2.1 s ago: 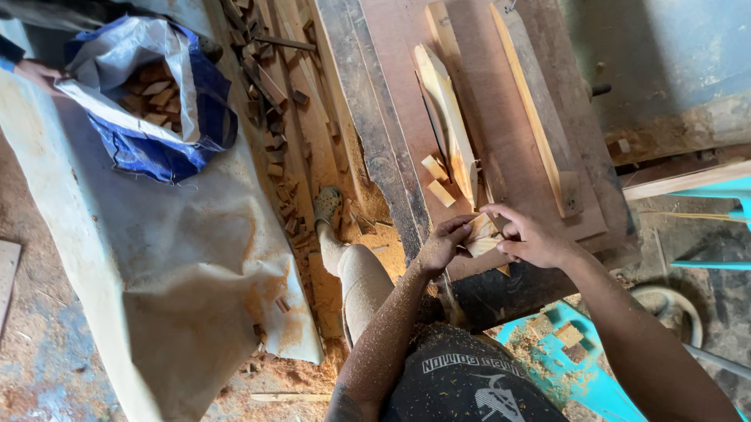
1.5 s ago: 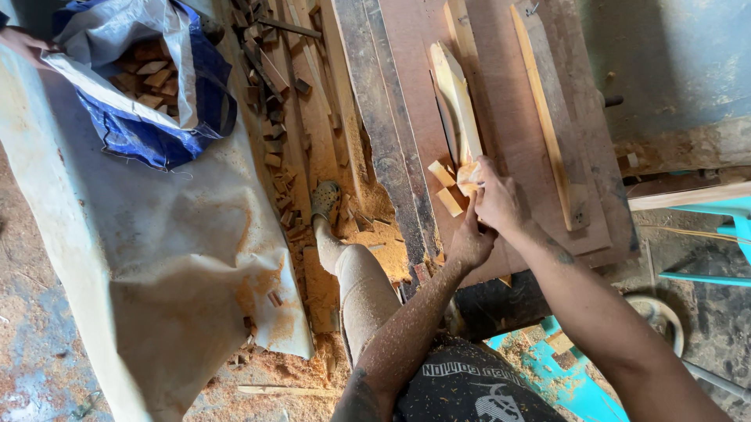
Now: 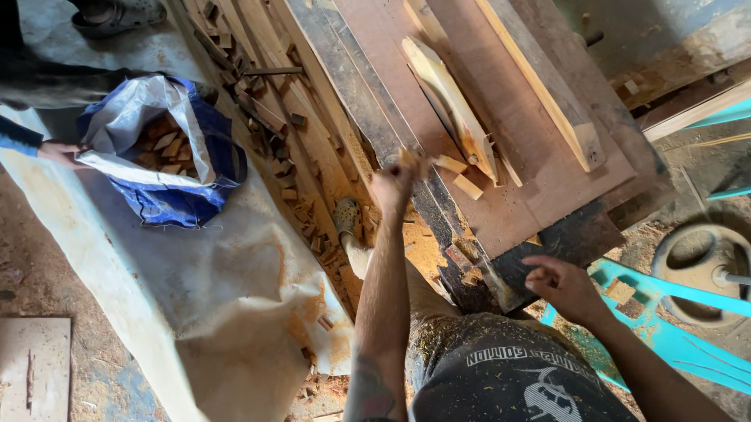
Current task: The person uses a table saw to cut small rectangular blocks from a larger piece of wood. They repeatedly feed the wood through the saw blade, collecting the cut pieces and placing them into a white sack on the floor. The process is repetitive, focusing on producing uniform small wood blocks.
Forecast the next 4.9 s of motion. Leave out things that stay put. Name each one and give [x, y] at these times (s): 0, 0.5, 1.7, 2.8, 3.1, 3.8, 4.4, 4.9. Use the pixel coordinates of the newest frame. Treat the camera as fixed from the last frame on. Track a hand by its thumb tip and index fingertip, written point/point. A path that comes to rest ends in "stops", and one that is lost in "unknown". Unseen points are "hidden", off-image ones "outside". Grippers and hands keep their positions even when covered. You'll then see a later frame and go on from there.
small pale wood block: [410, 158] [414, 159] [458, 207] hidden hidden hidden hidden hidden
small square wood block: [568, 299] [568, 299] [568, 299] [568, 299] [570, 285] [575, 259] [574, 276] [459, 216]
left hand: [408, 172]/[409, 181] [420, 170]/[422, 179] [449, 203]/[449, 210] [277, 199]/[291, 207] [450, 234]/[437, 213] [462, 282]/[449, 258] [542, 274]/[535, 258] [450, 224]/[447, 212]
right hand: [528, 284]/[527, 262] [528, 293]/[527, 275] [529, 295]/[529, 288] [502, 268]/[520, 235] [458, 316]/[455, 296] [570, 272]/[581, 257] [560, 294]/[566, 260] [477, 236]/[468, 194]

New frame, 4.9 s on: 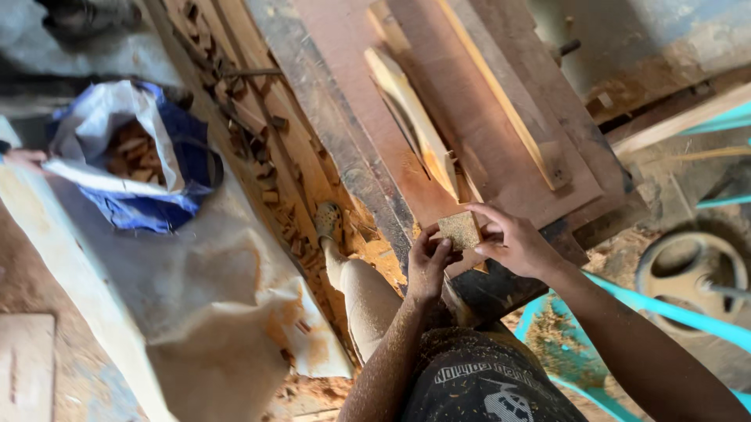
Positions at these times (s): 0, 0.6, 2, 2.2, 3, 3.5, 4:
small square wood block: [459, 231] [435, 187] [464, 218] [461, 210] [431, 150] [451, 191] [464, 215]
left hand: [449, 239]/[446, 225] [464, 235]/[431, 204] [452, 221]/[460, 211] [448, 220]/[436, 204] [465, 223]/[438, 200] [455, 226]/[457, 223] [447, 220]/[453, 212]
right hand: [477, 253]/[469, 209] [448, 203]/[440, 164] [478, 234]/[453, 198] [472, 222]/[450, 190] [446, 162]/[432, 130] [462, 204]/[453, 171] [476, 224]/[463, 189]

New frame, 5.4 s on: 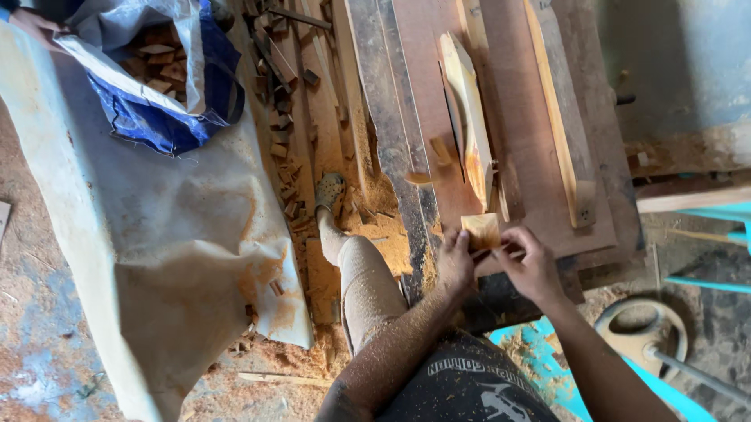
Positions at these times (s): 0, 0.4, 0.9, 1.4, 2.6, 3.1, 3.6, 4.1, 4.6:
small square wood block: [480, 231] [474, 286] [449, 307] [429, 163] [491, 208] [475, 188] [472, 156] [544, 326] [436, 187]
left hand: [464, 230]/[475, 228] [451, 285]/[454, 284] [434, 294]/[444, 294] [423, 163]/[423, 163] [486, 242]/[474, 223] [504, 242]/[473, 203] [517, 263]/[503, 234] [510, 298]/[504, 289] [432, 189]/[432, 193]
right hand: [498, 246]/[504, 234] [608, 381]/[622, 393] outside outside [496, 224]/[498, 186] [489, 203]/[490, 166] [483, 165]/[484, 131] [551, 342]/[551, 304] [550, 370]/[557, 338]

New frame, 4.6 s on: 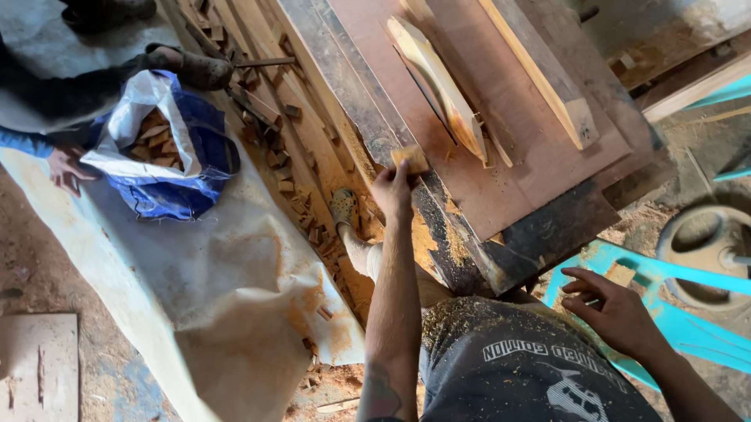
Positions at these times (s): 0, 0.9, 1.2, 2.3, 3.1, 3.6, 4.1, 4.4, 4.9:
small square wood block: [410, 159] [346, 161] hidden hidden hidden hidden hidden hidden hidden
small reddish-brown wood block: [620, 275] hidden hidden [638, 204] [522, 209] [447, 204] [422, 155] [418, 146] [399, 107]
left hand: [405, 162]/[408, 166] [329, 161]/[337, 164] [279, 126]/[291, 133] [487, 204]/[479, 181] [499, 235]/[500, 224] [442, 215]/[448, 208] [443, 200]/[426, 175] [451, 195]/[420, 164] [454, 200]/[427, 173]
right hand: [562, 297]/[565, 265] [584, 263]/[583, 268] unknown

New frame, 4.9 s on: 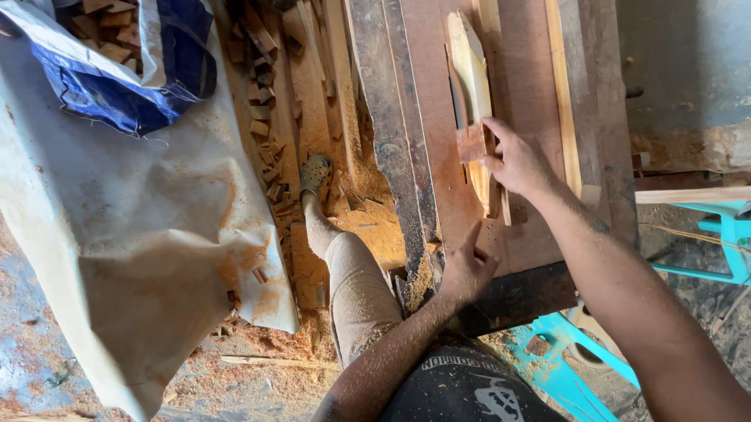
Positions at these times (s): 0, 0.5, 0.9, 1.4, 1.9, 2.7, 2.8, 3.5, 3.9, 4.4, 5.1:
small reddish-brown wood block: [474, 143] [482, 212] [415, 143] [398, 216] [490, 271] [488, 204] [486, 197] [475, 131] [503, 232] [433, 147] [454, 253]
left hand: [495, 260]/[474, 217] [466, 243]/[457, 229] [411, 153]/[406, 157] [396, 210]/[394, 207] [484, 265]/[478, 262] [489, 258]/[475, 218] [493, 255]/[473, 209] [496, 262]/[478, 223] [470, 242]/[465, 225] [423, 155]/[421, 151] [450, 237]/[455, 225]
right hand: [481, 159]/[485, 117] [488, 224]/[491, 183] [510, 295]/[522, 260] [521, 307]/[519, 300] [505, 288]/[499, 265] [502, 221]/[501, 179] [500, 214]/[499, 170] [490, 144]/[488, 101] [520, 246]/[510, 200] [514, 308]/[528, 267] [507, 307]/[506, 284]

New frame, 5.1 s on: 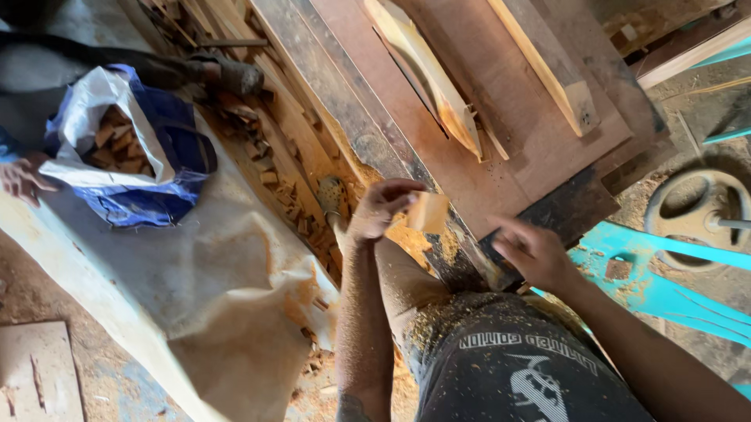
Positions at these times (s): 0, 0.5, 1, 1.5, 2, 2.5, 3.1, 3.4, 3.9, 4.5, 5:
small reddish-brown wood block: [428, 212] [462, 191] [454, 134] [429, 94] [501, 253] [427, 153] [466, 208] [476, 216] [477, 214] [448, 137] [430, 110]
left hand: [416, 198]/[421, 187] [449, 181]/[440, 170] [491, 174]/[457, 143] [520, 206]/[497, 174] [481, 246]/[481, 238] [420, 162]/[419, 161] [451, 192]/[452, 192] [464, 204]/[469, 201] [464, 205]/[465, 212] [484, 184]/[454, 154] [493, 186]/[463, 157]
right hand: [498, 246]/[493, 225] [481, 200]/[463, 164] [467, 142]/[455, 106] [441, 96]/[426, 63] [518, 255]/[498, 218] [505, 284]/[496, 263] [509, 242]/[508, 226] [491, 230]/[484, 191] [495, 222]/[476, 184] [461, 147]/[451, 110] [445, 116]/[435, 80]

